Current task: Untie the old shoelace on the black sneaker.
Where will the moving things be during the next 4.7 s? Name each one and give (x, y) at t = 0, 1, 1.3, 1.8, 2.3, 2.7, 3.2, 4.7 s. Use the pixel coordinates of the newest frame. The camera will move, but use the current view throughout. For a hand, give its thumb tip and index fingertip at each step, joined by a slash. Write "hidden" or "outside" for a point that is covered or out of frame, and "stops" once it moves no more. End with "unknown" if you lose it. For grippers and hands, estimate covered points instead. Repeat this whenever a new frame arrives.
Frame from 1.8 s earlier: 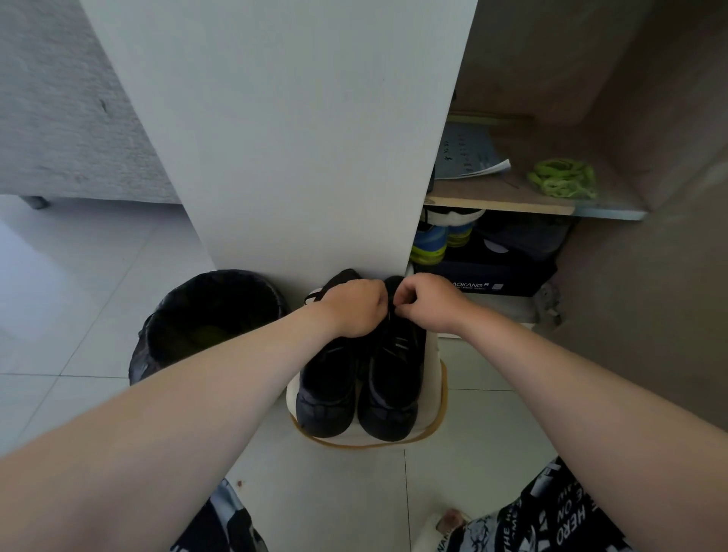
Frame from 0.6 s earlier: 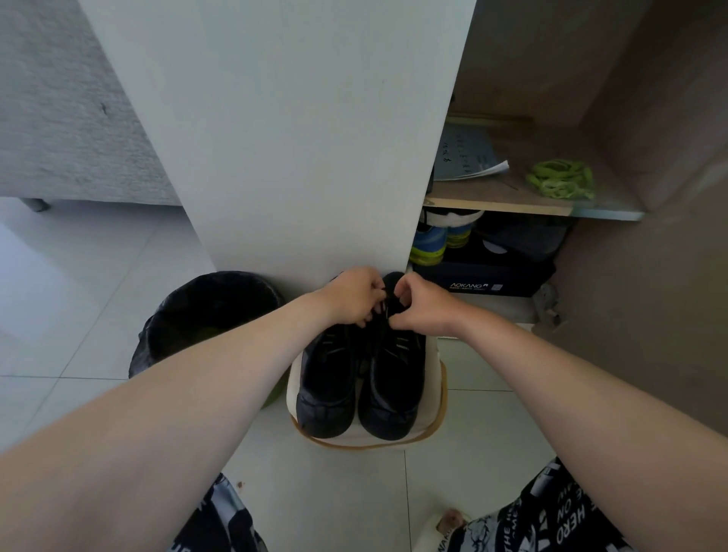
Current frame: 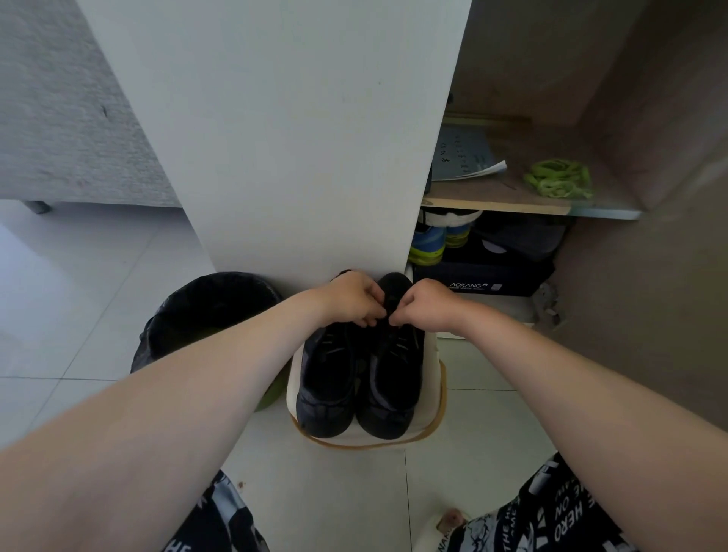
black shoelace: (387, 312) (389, 279) (392, 276) (378, 274) (371, 268) (380, 279) (380, 286) (368, 271)
left hand: (384, 313)/(386, 306) (390, 268)/(390, 271) (382, 313)/(387, 308) (379, 272)/(373, 276) (367, 244)/(368, 249) (382, 322)/(381, 312) (379, 295)/(376, 298) (339, 276)/(343, 284)
right hand: (387, 322)/(396, 324) (379, 314)/(394, 321) (382, 279)/(404, 293) (378, 318)/(381, 299) (382, 317)/(384, 312) (380, 291)/(386, 292) (381, 321)/(382, 310) (399, 319)/(396, 313)

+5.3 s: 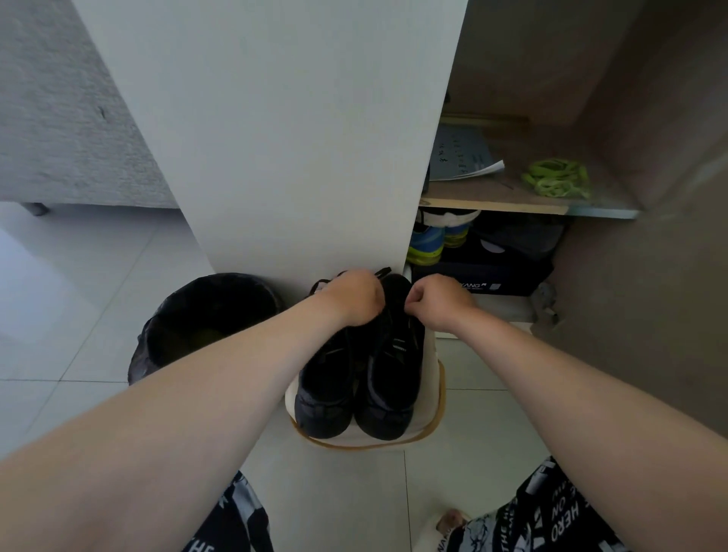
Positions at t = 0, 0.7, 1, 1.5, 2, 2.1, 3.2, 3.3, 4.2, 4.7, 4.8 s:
black shoelace: (384, 280) (392, 299) (389, 299) (393, 299) (392, 292) (391, 291) (387, 286) (382, 285) (375, 279) (381, 260) (380, 266)
left hand: (376, 299)/(377, 304) (386, 301)/(380, 299) (385, 302)/(384, 300) (384, 298)/(376, 304) (386, 297)/(386, 292) (386, 307)/(387, 300) (388, 301)/(373, 303) (380, 311)/(369, 309) (363, 264)/(344, 274) (358, 256)/(378, 232) (357, 273)/(373, 259)
right hand: (406, 306)/(407, 310) (393, 306)/(383, 303) (390, 301)/(390, 302) (399, 301)/(422, 305) (391, 297)/(392, 296) (393, 292)/(395, 293) (384, 329)/(391, 298) (383, 330)/(390, 299) (381, 330)/(391, 285) (378, 305)/(381, 303) (380, 300)/(383, 299)

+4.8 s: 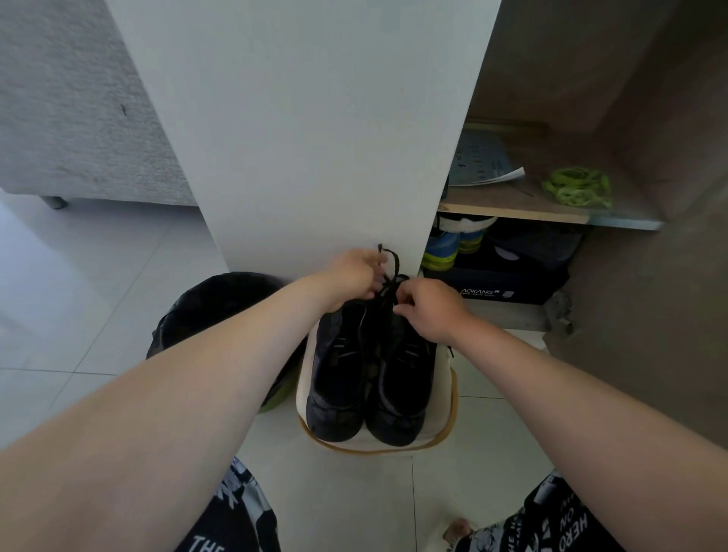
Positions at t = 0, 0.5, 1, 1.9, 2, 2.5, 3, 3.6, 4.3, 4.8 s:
black shoelace: (395, 270) (391, 289) (374, 266) (394, 282) (414, 314) (410, 314) (419, 296) (421, 283) (394, 300) (380, 288)
left hand: (371, 276)/(387, 263) (392, 305)/(386, 308) (352, 243)/(360, 253) (377, 279)/(383, 274) (405, 312)/(403, 308) (398, 316)/(406, 312) (406, 306)/(402, 301) (395, 301)/(395, 305) (390, 305)/(386, 302) (362, 302)/(347, 327)
right hand: (394, 304)/(397, 304) (393, 300)/(393, 291) (391, 323)/(392, 308) (438, 325)/(436, 315) (430, 331)/(427, 323) (410, 320)/(415, 319) (425, 279)/(422, 288) (417, 276)/(418, 270) (412, 317)/(403, 303) (415, 308)/(416, 308)

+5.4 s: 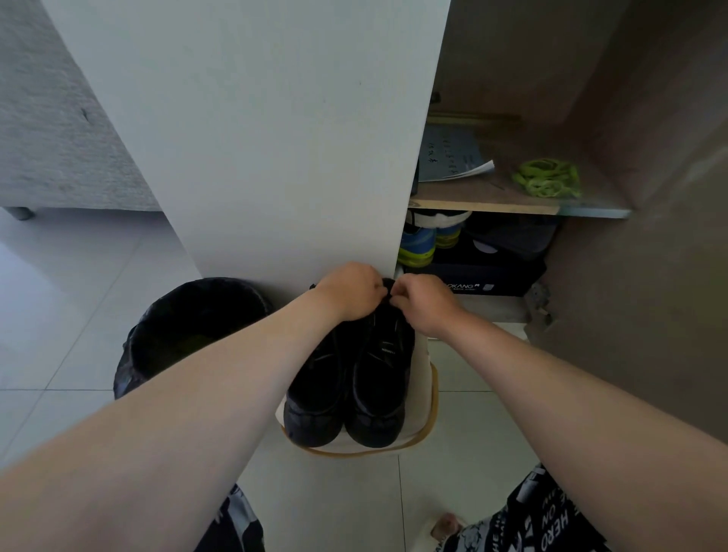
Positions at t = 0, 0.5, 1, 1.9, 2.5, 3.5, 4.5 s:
black shoelace: (388, 291) (356, 292) (393, 307) (391, 313) (391, 301) (402, 287) (403, 284)
left hand: (382, 286)/(374, 293) (309, 266)/(303, 264) (384, 306)/(388, 299) (380, 297)/(381, 299) (383, 319)/(381, 307) (399, 322)/(391, 296) (397, 318)/(399, 306)
right hand: (392, 296)/(392, 296) (395, 312)/(411, 320) (401, 307)/(405, 320) (395, 313)/(396, 313) (396, 302)/(401, 306) (405, 288)/(417, 295) (402, 274)/(417, 286)

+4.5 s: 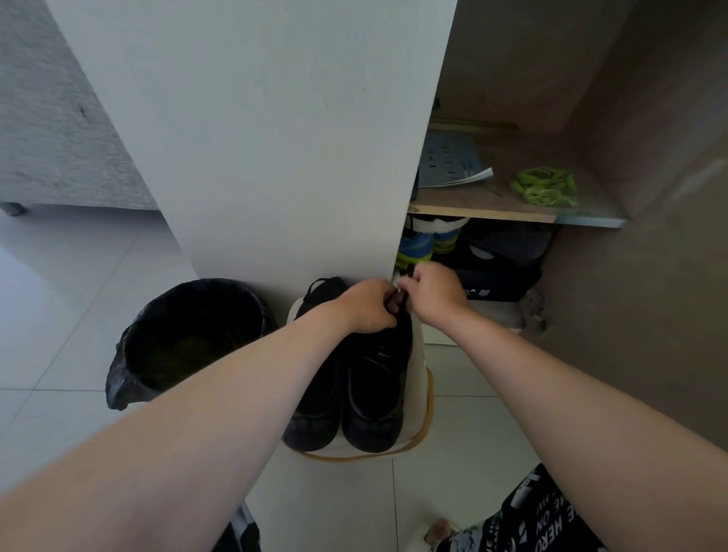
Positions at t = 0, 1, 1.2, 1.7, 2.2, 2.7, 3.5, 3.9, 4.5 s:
black sneaker: (377, 371) (377, 371) (377, 371) (377, 371) (393, 371) stops
black shoelace: (400, 289) (401, 280) (407, 297) (394, 281) (397, 286) (400, 295) (403, 316) stops
left hand: (394, 323)/(396, 311) (401, 324)/(399, 312) (402, 308)/(390, 313) (396, 292)/(388, 290) (396, 308)/(385, 314) (395, 312)/(394, 310) (401, 320)/(389, 324) (395, 310)/(390, 311) (400, 324)/(385, 326)
right hand: (400, 279)/(414, 291) (421, 242)/(423, 251) (406, 258)/(412, 267) (394, 319)/(399, 321) (399, 273)/(407, 281) (402, 297)/(411, 306) (407, 309)/(404, 315) (414, 316)/(411, 320) (398, 323)/(408, 326)

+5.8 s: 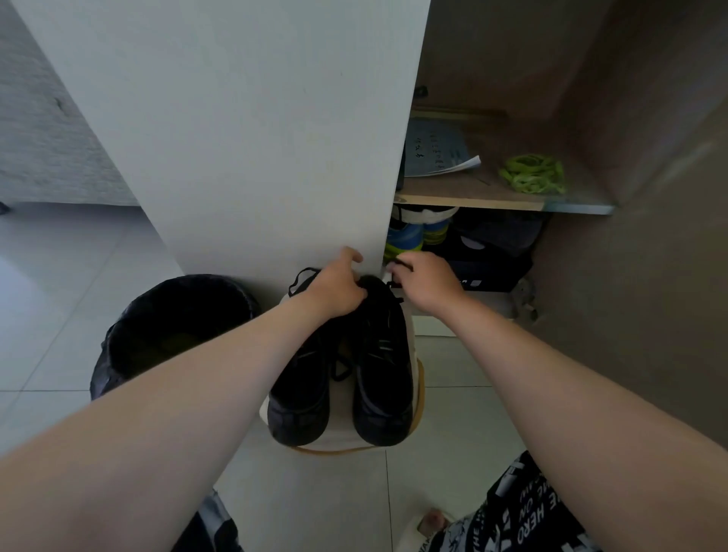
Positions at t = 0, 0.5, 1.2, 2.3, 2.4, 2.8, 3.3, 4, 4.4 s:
black shoelace: (395, 277) (395, 290) (375, 259) (342, 264) (342, 271) (382, 299) (393, 291) (386, 290) (375, 296)
left hand: (366, 293)/(359, 264) (352, 289)/(342, 294) (368, 299)/(365, 301) (300, 233)/(304, 235) (303, 266)/(279, 245) (365, 302)/(376, 299) (371, 299)/(372, 297) (374, 291)/(375, 292) (369, 292)/(369, 292)
right hand: (395, 262)/(392, 278) (398, 289)/(405, 257) (394, 255)/(386, 281) (420, 318)/(405, 297) (431, 312)/(429, 311) (378, 318)/(391, 308) (407, 299)/(392, 300) (392, 303)/(396, 314) (384, 295)/(383, 295)

